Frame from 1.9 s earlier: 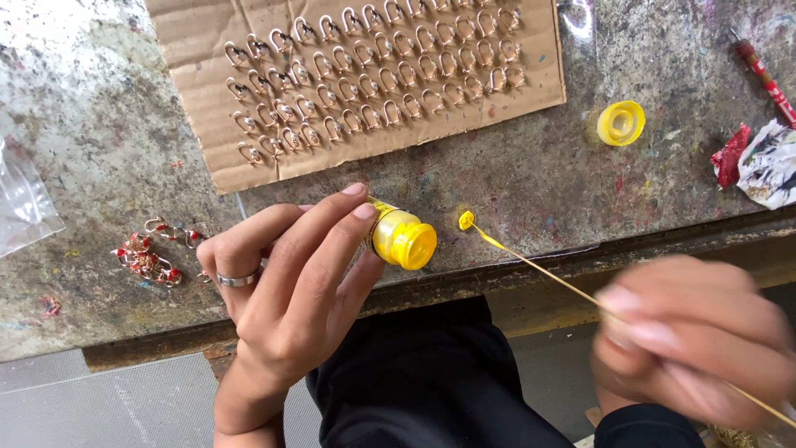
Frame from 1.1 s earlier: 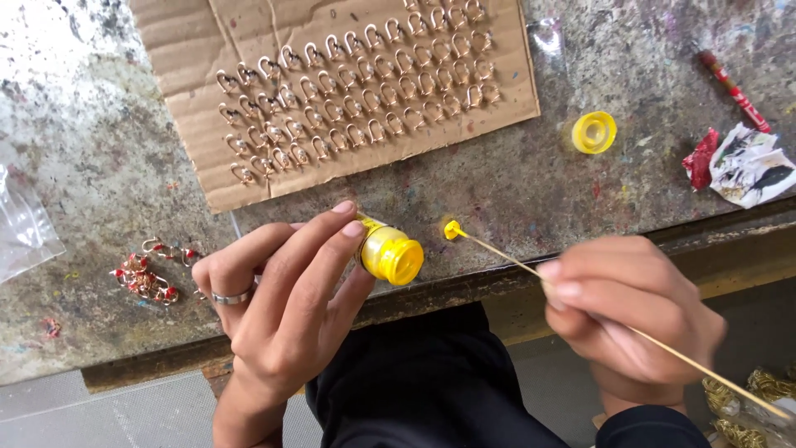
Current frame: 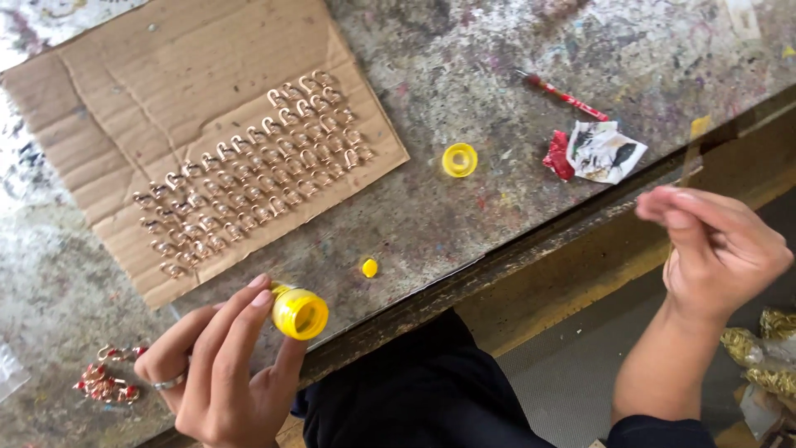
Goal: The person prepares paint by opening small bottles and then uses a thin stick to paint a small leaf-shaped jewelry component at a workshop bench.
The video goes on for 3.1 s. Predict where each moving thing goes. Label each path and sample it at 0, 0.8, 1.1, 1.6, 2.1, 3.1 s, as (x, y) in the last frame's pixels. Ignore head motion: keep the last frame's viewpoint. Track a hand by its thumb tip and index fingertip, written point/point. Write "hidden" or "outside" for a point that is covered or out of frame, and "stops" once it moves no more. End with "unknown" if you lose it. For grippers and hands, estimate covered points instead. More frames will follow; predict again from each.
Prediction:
small yellow paint bottle: (296, 310) (299, 312) (297, 315) (274, 345) (240, 398) (243, 382)
yellow bottle cap: (459, 159) (459, 159) (459, 159) (459, 159) (459, 159) (207, 399)
thin wooden stick: (685, 187) (639, 188) (640, 194) (568, 211) (510, 179) (305, 439)
left hand: (304, 318)/(267, 297) (306, 318)/(266, 298) (305, 320)/(266, 300) (287, 343)/(238, 332) (263, 379)/(209, 390) (240, 382)/(215, 375)
right hand: (668, 207)/(680, 189) (644, 188)/(626, 159) (650, 206)/(640, 156) (587, 192)/(575, 172) (475, 184)/(498, 140) (251, 419)/(224, 393)

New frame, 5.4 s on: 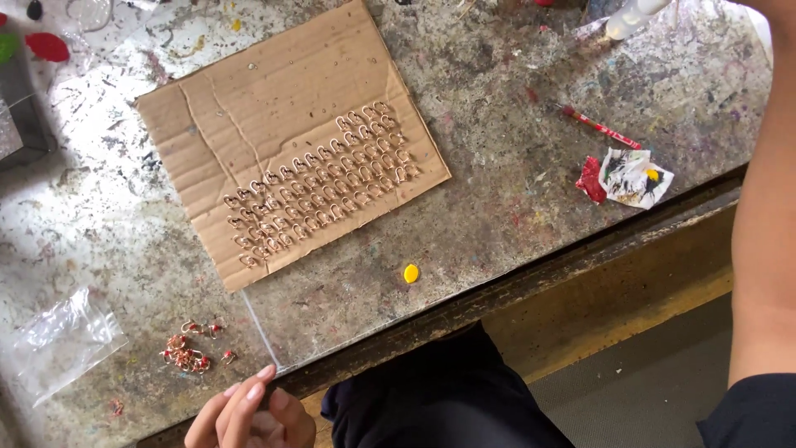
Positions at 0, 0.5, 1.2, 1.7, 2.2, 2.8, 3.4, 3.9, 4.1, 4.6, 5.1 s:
thin wooden stick: hidden hidden (449, 315) (443, 351) (445, 360) (442, 384) (441, 349) (443, 358) (438, 367) (440, 396) (587, 169)
small green paint bottle: hidden hidden (366, 303) (365, 346) (368, 354) (374, 371) (361, 352) (365, 357) (365, 366) (368, 384) (340, 360)
green bottle cap: hidden hidden (408, 293) (402, 338) (401, 352) (400, 376) (389, 347) (396, 356) (395, 368) (405, 411) (540, 152)
left hand: (262, 394)/(248, 385) (264, 387)/(253, 380) (387, 339)/(319, 309) (367, 344)/(360, 326) (360, 363)/(361, 326) (374, 370)/(368, 345) (352, 362)/(344, 334) (360, 360)/(349, 334) (356, 365)/(355, 339) (367, 391)/(360, 356) (340, 368)/(324, 330)

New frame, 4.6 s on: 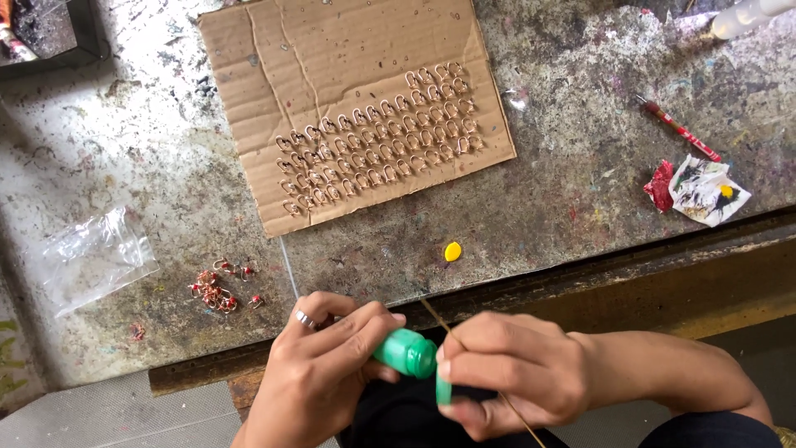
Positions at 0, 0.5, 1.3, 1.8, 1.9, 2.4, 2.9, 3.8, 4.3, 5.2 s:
thin wooden stick: (485, 376) (675, 166) (689, 323) (618, 326) (623, 341) (526, 336) (529, 336) (605, 346) (605, 318) (587, 305)
small green paint bottle: (403, 352) (382, 323) (411, 271) (411, 273) (413, 274) (414, 276) (413, 277) (407, 266) (406, 264) (396, 268)
green bottle cap: (444, 385) (622, 141) (616, 135) stops
left hand: (400, 359)/(398, 322) (380, 330)/(368, 290) (403, 273)/(393, 251) (405, 274)/(393, 253) (401, 270)/(395, 253) (399, 274)/(396, 257) (400, 270)/(395, 258) (402, 265)/(385, 242) (404, 265)/(384, 241) (387, 270)/(370, 245)
right hand: (452, 415)/(449, 372) (615, 153)/(658, 129) (641, 302)/(644, 296) (577, 331)/(568, 323) (581, 334)/(563, 329) (486, 313)/(477, 296) (481, 316)/(479, 300) (541, 346)/(559, 320) (579, 321)/(603, 314) (542, 301)/(560, 290)

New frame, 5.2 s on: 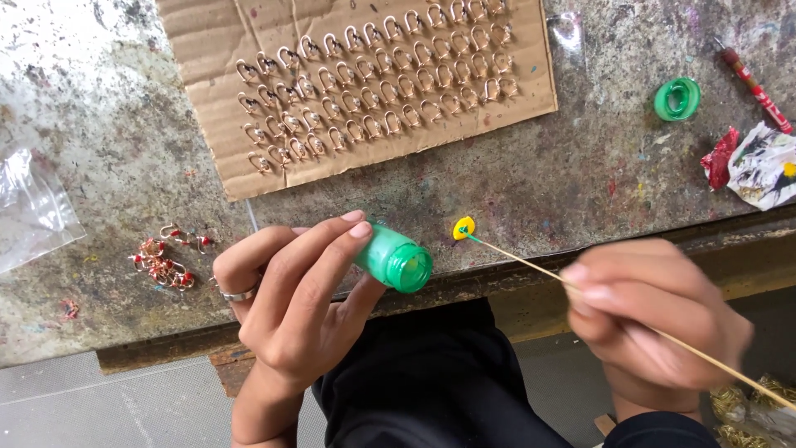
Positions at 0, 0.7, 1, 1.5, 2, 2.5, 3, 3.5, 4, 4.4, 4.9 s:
thin wooden stick: (629, 319) (628, 320) (625, 314) (706, 337) outside outside (795, 248) (791, 254) outside outside outside
small green paint bottle: (394, 259) (395, 258) (396, 259) (392, 260) (386, 264) (369, 260) (367, 262) (369, 264) (351, 294) (299, 306) (286, 298)
left hand: (383, 260)/(361, 228) (385, 255)/(363, 228) (385, 254)/(366, 230) (388, 256)/(363, 228) (395, 260)/(362, 235) (376, 255)/(345, 231) (375, 255)/(345, 232) (376, 253)/(347, 233) (375, 281)/(323, 262) (324, 285)/(273, 279) (312, 282)/(262, 270)
right hand: (571, 308)/(594, 295) (573, 308)/(593, 295) (566, 297)/(581, 284) (716, 345)/(763, 358) outside (773, 272)/(791, 267) (783, 224)/(794, 191) (789, 249)/(774, 195) outside (795, 49)/outside (651, 142)/(742, 58)

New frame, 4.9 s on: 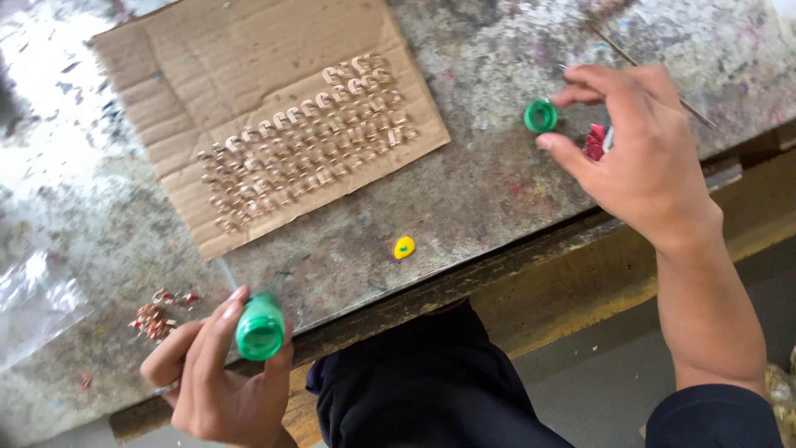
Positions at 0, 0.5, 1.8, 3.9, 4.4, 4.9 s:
small green paint bottle: (260, 327) (342, 335) (367, 355) hidden hidden hidden
green bottle cap: (540, 117) (385, 312) (380, 326) hidden hidden hidden
left hand: (282, 311)/(236, 307) (346, 340)/(317, 316) (378, 374)/(363, 325) (258, 351)/(226, 346) (239, 360)/(213, 354) (193, 393)/(185, 384)
right hand: (542, 146)/(576, 73) (402, 323)/(390, 302) (382, 353)/(377, 321) unknown

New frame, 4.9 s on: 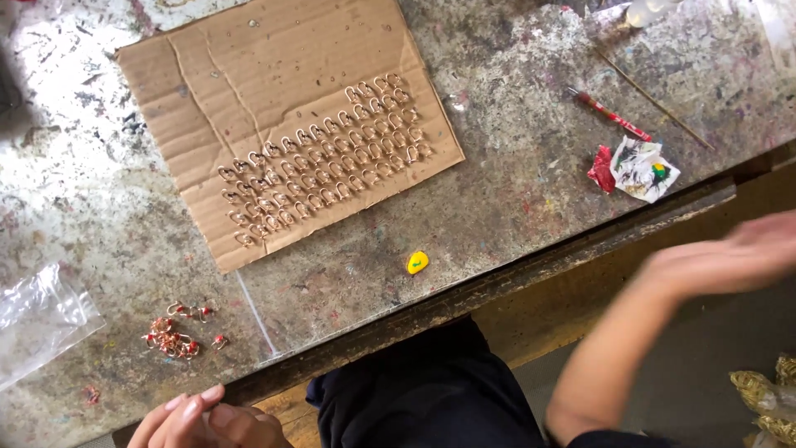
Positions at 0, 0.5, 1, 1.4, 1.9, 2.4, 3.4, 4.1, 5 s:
red pen-like needle tool: (612, 116) (612, 116) (598, 100) (527, 272) (487, 305) (480, 290) (473, 293) (460, 302) (469, 291)
left hand: (201, 412)/(194, 402) (210, 409)/(201, 395) (221, 395)/(218, 392) (397, 376)/(400, 345) (406, 337)/(400, 304) stops

